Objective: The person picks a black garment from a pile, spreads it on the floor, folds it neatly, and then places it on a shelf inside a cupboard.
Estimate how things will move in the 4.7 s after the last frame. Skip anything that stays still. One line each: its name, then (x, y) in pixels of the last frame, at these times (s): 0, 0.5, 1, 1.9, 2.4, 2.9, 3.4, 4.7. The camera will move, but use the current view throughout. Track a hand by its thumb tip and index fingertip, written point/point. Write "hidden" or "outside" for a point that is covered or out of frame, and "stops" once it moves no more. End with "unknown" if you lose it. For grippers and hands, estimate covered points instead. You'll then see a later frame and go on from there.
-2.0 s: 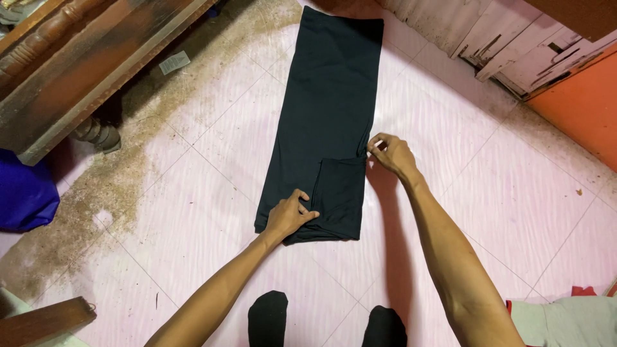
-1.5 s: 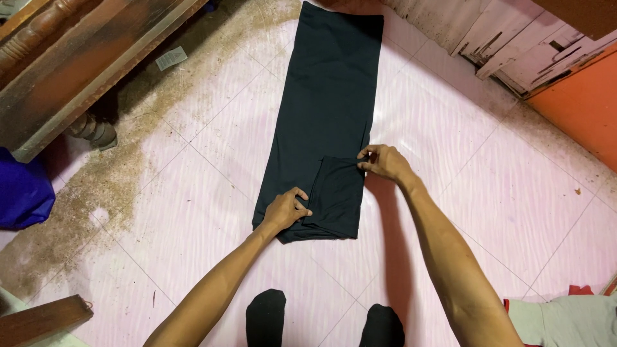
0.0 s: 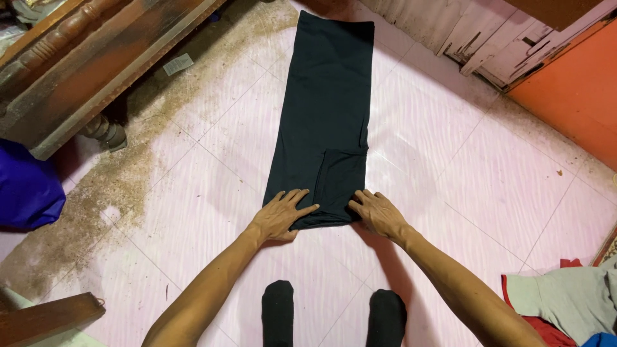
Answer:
black garment: (325, 123) (325, 121) (330, 135) (331, 117) (332, 111) (331, 114) (329, 129) (328, 123)
left hand: (295, 234)/(318, 208) (305, 221)/(316, 212) (315, 194)/(314, 200) (303, 129)/(293, 122) (310, 147)/(297, 154) (299, 161)/(292, 155) (298, 174)/(291, 172) (289, 175)/(285, 170)
right hand: (366, 225)/(353, 208) (356, 216)/(351, 206) (373, 190)/(365, 193) (368, 140)/(374, 138) (360, 147)/(365, 151) (367, 166)/(371, 165) (359, 172)/(364, 173) (362, 170)/(366, 172)

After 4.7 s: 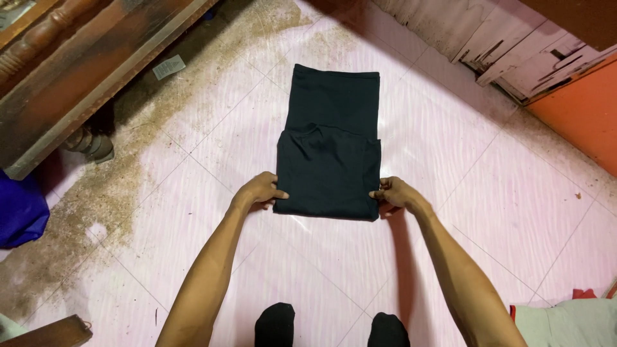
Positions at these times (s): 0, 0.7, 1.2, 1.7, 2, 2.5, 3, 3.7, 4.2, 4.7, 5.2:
black garment: (331, 144) (331, 145) (330, 146) (332, 143) (332, 145) (331, 148) (330, 160) (329, 169) (328, 168) (329, 166) (329, 156)
left hand: (287, 198)/(283, 191) (285, 148)/(275, 139) (291, 138)/(292, 133) (306, 166)/(309, 140) (310, 186)/(310, 154) (301, 227)/(304, 206) (290, 231)/(294, 226) (306, 168)/(313, 149) (293, 130)/(282, 116) (294, 95)/(289, 94) (293, 93)/(292, 87)
right hand: (365, 198)/(370, 199) (373, 166)/(377, 162) (374, 145)/(372, 148) (362, 165)/(360, 149) (362, 176)/(366, 166) (353, 225)/(362, 211) (361, 240)/(360, 223) (356, 170)/(354, 157) (367, 133)/(374, 118) (369, 102)/(375, 101) (380, 102)/(383, 90)

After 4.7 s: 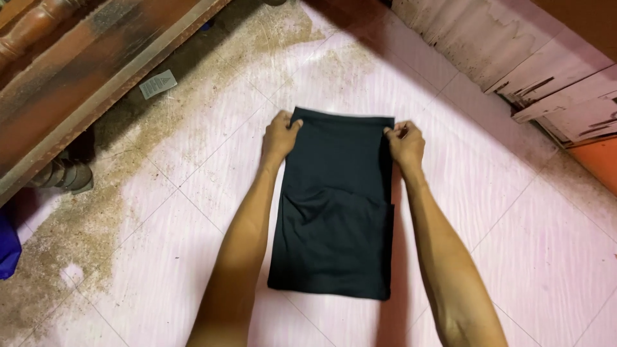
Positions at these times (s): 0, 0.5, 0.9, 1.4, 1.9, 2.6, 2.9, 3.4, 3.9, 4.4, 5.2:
black garment: (336, 202) (338, 203) (332, 246) (331, 239) (331, 235) (330, 242) (330, 244) (332, 241) (335, 229) (337, 205) (338, 200)
left hand: (300, 122)/(295, 119) (299, 130)/(299, 121) (292, 219)/(290, 203) (276, 243)/(278, 236) (288, 236)/(280, 231) (282, 259)/(279, 246) (279, 256)/(277, 243) (279, 253)/(277, 242) (288, 154)/(271, 142) (318, 209)/(318, 190) (297, 204)/(286, 185)
right hand: (386, 131)/(392, 131) (403, 146)/(407, 132) (399, 217)/(394, 204) (385, 250)/(384, 243) (374, 248)/(382, 246) (377, 275)/(386, 276) (374, 283)/(383, 284) (374, 287)/(382, 287) (416, 179)/(400, 176) (378, 215)/(384, 209) (375, 225)/(381, 227)

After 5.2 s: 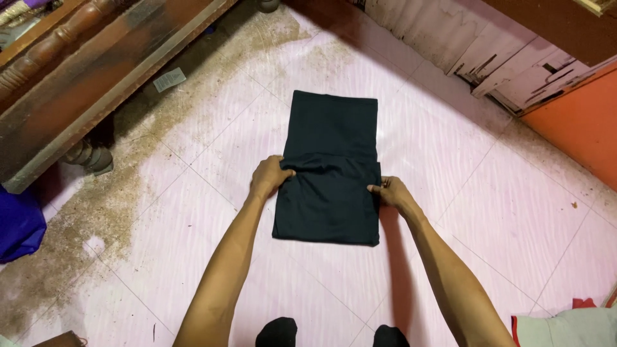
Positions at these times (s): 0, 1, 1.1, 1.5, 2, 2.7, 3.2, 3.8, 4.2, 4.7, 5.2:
black garment: (330, 169) (333, 155) (332, 155) (330, 159) stops
left hand: (294, 173)/(284, 160) (293, 203)/(285, 201) (296, 206)/(287, 203) (293, 215)/(280, 211) (298, 209)/(284, 210) (292, 162)/(290, 166) (283, 164)/(286, 168) (297, 174)/(293, 175) (289, 170)/(285, 178) (319, 195)/(319, 171) (323, 196)/(320, 168)
right hand: (363, 190)/(369, 192) (367, 207)/(366, 208) (370, 209)/(369, 212) (374, 219)/(376, 217) (368, 210)/(378, 214) (378, 165)/(371, 169) (376, 167)/(371, 170) (371, 178)/(374, 169) (372, 180)/(370, 173) (348, 193)/(352, 167) (340, 198)/(344, 173)

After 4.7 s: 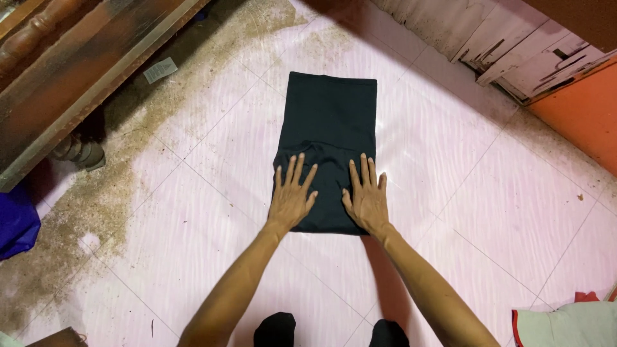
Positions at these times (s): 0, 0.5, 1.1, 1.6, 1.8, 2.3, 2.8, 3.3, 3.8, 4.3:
black garment: (328, 154) (328, 154) (328, 159) (327, 136) (327, 137) (321, 174) stops
left hand: (315, 191)/(315, 166) (319, 192)/(317, 163) (298, 101)/(286, 93) (297, 65)/(295, 60) (293, 74)/(289, 67) (278, 178)/(284, 168) (284, 185)/(274, 179) (278, 191)/(274, 185) (314, 168)/(319, 143) (320, 192)/(315, 159)
right hand: (345, 189)/(350, 162) (337, 195)/(341, 168) (364, 103)/(379, 93) (370, 75)/(379, 67) (378, 85)/(382, 82) (372, 179)/(372, 169) (361, 193)/(367, 197) (368, 198)/(372, 204) (326, 174)/(328, 147) (336, 171)/(346, 142)

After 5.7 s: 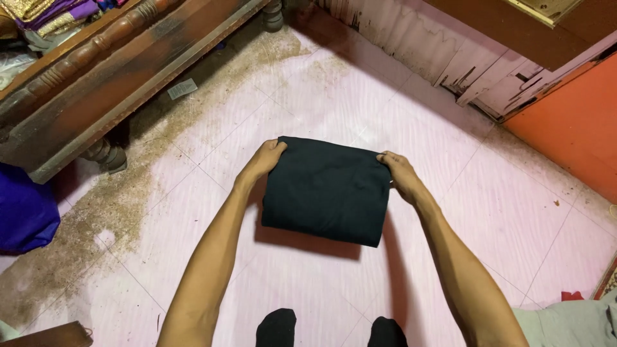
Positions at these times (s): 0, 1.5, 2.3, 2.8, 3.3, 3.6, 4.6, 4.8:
black garment: (327, 191) (305, 187) (286, 189) (291, 184) (282, 181) (281, 186) (268, 175) (265, 158)
left hand: (284, 147)/(288, 157) (279, 196)/(265, 182) (269, 173)/(275, 160) (256, 178)/(253, 172) (249, 179)/(245, 184) (249, 182)/(242, 183) (250, 184)/(240, 162) (248, 162)/(233, 143)
right hand: (378, 158)/(373, 161) (326, 177)/(339, 173) (304, 169)/(305, 128) (307, 152)/(316, 148) (310, 161)/(318, 155) (311, 162)/(315, 159) (290, 167)/(283, 145) (284, 139)/(281, 122)

